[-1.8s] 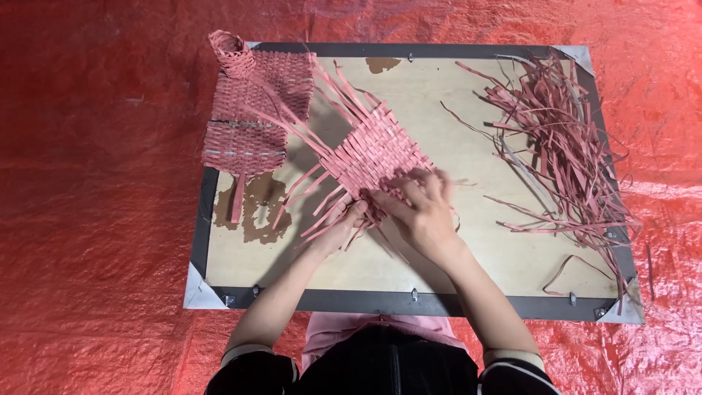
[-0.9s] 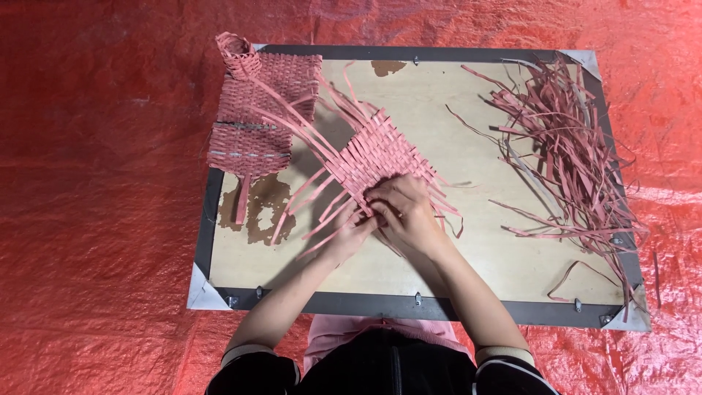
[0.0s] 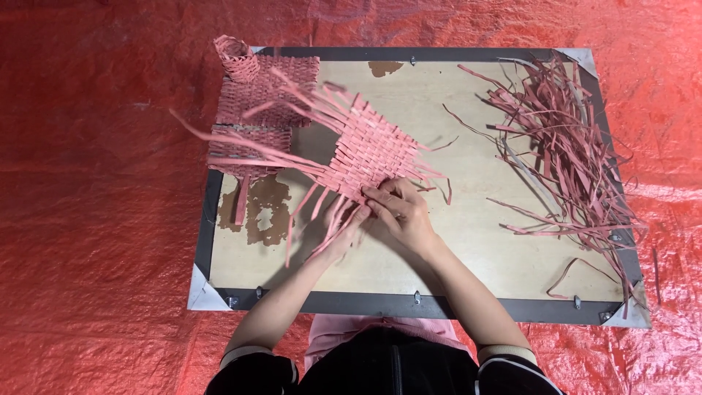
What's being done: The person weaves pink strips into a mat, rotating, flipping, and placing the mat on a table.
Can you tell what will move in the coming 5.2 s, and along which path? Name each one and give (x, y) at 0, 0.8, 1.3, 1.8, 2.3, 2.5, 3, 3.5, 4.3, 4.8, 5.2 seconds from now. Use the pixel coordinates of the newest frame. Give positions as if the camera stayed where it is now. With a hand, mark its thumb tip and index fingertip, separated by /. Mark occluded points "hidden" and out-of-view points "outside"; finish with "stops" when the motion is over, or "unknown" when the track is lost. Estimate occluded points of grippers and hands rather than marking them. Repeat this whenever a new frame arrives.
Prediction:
unfinished pink woven mat with loose ends: (369, 151) (368, 158) (367, 155) (365, 163) (367, 166) (366, 163) (367, 166) (367, 166) (358, 159) stops
left hand: (373, 215)/(370, 204) (357, 207)/(353, 193) (354, 197)/(354, 194) (358, 203)/(360, 203) (369, 205)/(367, 202) (362, 204)/(362, 202) (362, 206)/(364, 209) (363, 198)/(364, 203) (355, 191)/(355, 194) (357, 194)/(356, 186) (352, 202)/(351, 193)
right hand: (372, 201)/(367, 192) (364, 209)/(366, 204) (370, 208)/(365, 208) (374, 208)/(374, 207) (368, 207)/(375, 207) (367, 202)/(376, 198) (372, 206)/(376, 201) (371, 204)/(375, 201) (371, 199)/(370, 195) (371, 199)/(373, 196) (372, 208)/(373, 201)

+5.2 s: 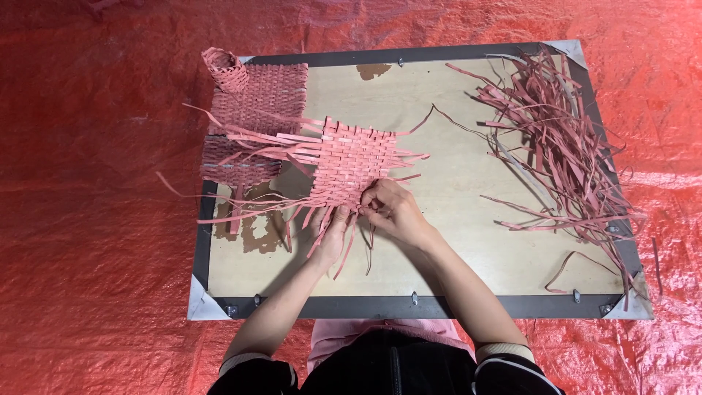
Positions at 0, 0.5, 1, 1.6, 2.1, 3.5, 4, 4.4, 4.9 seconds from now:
unfinished pink woven mat with loose ends: (352, 163) (344, 158) (354, 159) (343, 157) (340, 156) (354, 160) (357, 166) stops
left hand: (346, 205)/(344, 197) (339, 201)/(336, 191) (345, 205)/(346, 197) (333, 192)/(332, 178) (335, 195)/(336, 183) (350, 199)/(353, 197) (357, 204)/(359, 208) (355, 202)/(357, 211) (350, 206)/(352, 203)
right hand: (363, 211)/(364, 204) (365, 204)/(357, 201) (360, 202)/(363, 192) (381, 193)/(380, 192) (369, 202)/(369, 201) (367, 204)/(362, 201) (365, 210)/(365, 206) stops

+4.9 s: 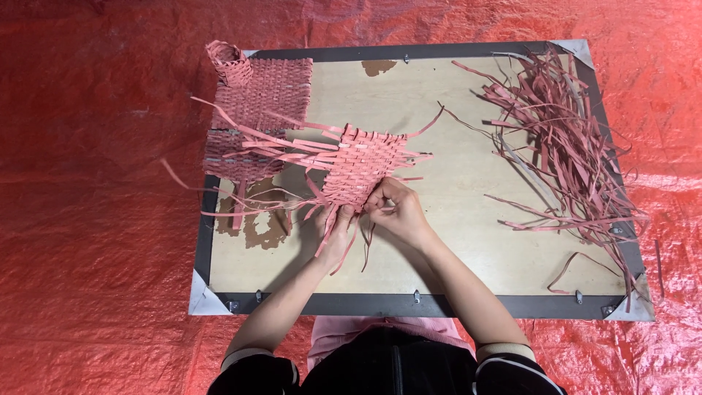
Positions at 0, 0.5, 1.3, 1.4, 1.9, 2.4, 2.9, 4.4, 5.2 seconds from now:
unfinished pink woven mat with loose ends: (361, 167) (361, 167) (357, 158) (347, 154) (325, 151) (333, 156) (334, 155) (319, 152) (317, 153)
left hand: (352, 203)/(354, 200) (352, 198)/(354, 192) (348, 194)/(348, 192) (338, 185)/(340, 181) (322, 194)/(316, 177) (327, 192)/(321, 171) (350, 202)/(342, 187) (333, 188)/(343, 193) (333, 199)/(329, 193)
right hand: (370, 208)/(370, 206) (368, 203)/(369, 205) (370, 189)/(373, 189) (385, 182)/(383, 183) (364, 186)/(377, 208) (366, 194)/(367, 201) (359, 199)/(365, 202) (397, 182)/(398, 169) (366, 201)/(366, 200)

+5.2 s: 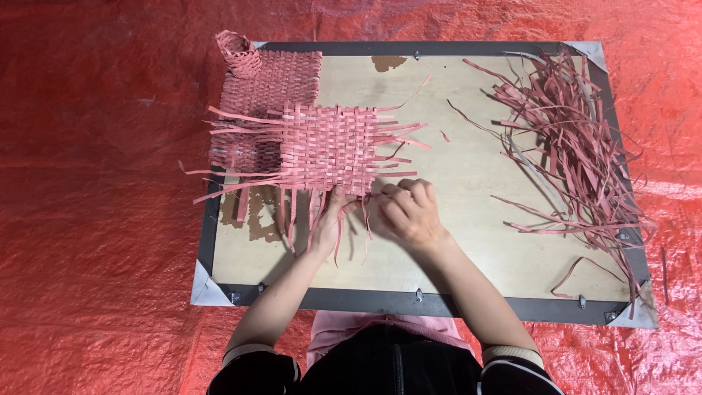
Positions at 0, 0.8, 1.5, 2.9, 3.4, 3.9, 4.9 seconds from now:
unfinished pink woven mat with loose ends: (327, 149) (353, 151) (385, 122) (348, 148) (346, 148) (329, 146) (341, 147)
left hand: (340, 196)/(337, 190) (362, 211)/(376, 209) (381, 217)/(391, 203) (371, 199)/(362, 200) (369, 192)/(361, 196) (352, 188)/(344, 198) (358, 194)/(352, 201)
right hand: (376, 200)/(376, 199) (418, 184)/(423, 185) (408, 183)/(416, 181) (375, 196)/(383, 197) (373, 201)/(383, 201) (399, 197)/(380, 192) (377, 202)/(375, 200)

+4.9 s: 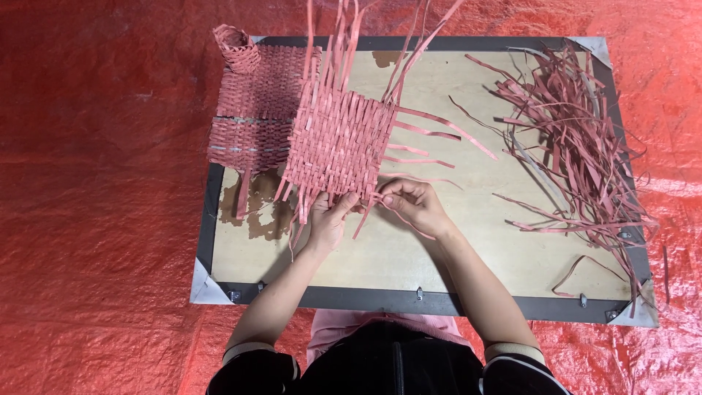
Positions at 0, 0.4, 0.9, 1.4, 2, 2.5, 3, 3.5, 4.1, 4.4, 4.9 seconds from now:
unfinished pink woven mat with loose ends: (340, 143) (342, 143) (347, 139) (340, 143) (330, 155) (340, 138) (408, 114) (354, 202) (368, 216) stops
left hand: (357, 190)/(351, 197) (360, 189)/(357, 197) (359, 191)/(354, 199) (362, 187)/(360, 194) (354, 191)/(353, 191) (362, 193)/(357, 184) (293, 157)/(312, 141) (262, 180)/(317, 151) (403, 240)/(401, 205) (414, 237)/(407, 200) (415, 237)/(409, 203)
right hand: (376, 199)/(374, 197) (381, 194)/(376, 194) (380, 197)/(378, 195) (379, 191)/(379, 192) (379, 188)/(378, 188) (391, 187)/(385, 187) (444, 164)/(442, 163) (421, 189)/(418, 189) (414, 189)/(412, 188) (415, 189)/(409, 188) (409, 183)/(408, 187)

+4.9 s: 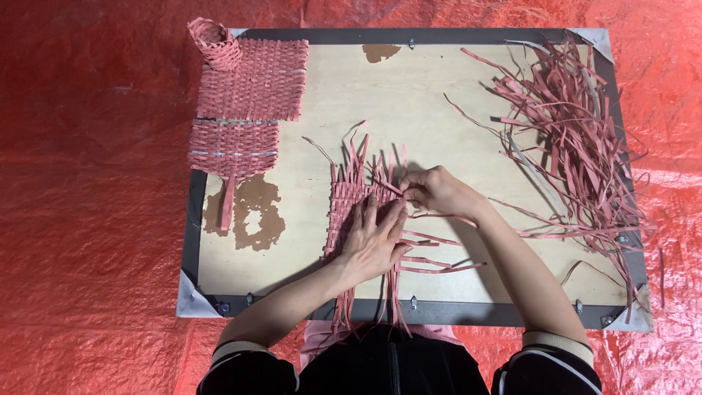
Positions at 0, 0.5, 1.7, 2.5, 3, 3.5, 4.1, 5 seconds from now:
right hand: (404, 192)/(403, 196) (393, 195)/(386, 201) (410, 192)/(415, 201) (421, 196)/(425, 202) (420, 195)/(422, 202) (416, 195)/(419, 201) (415, 197)/(419, 199) (408, 195)/(410, 200)

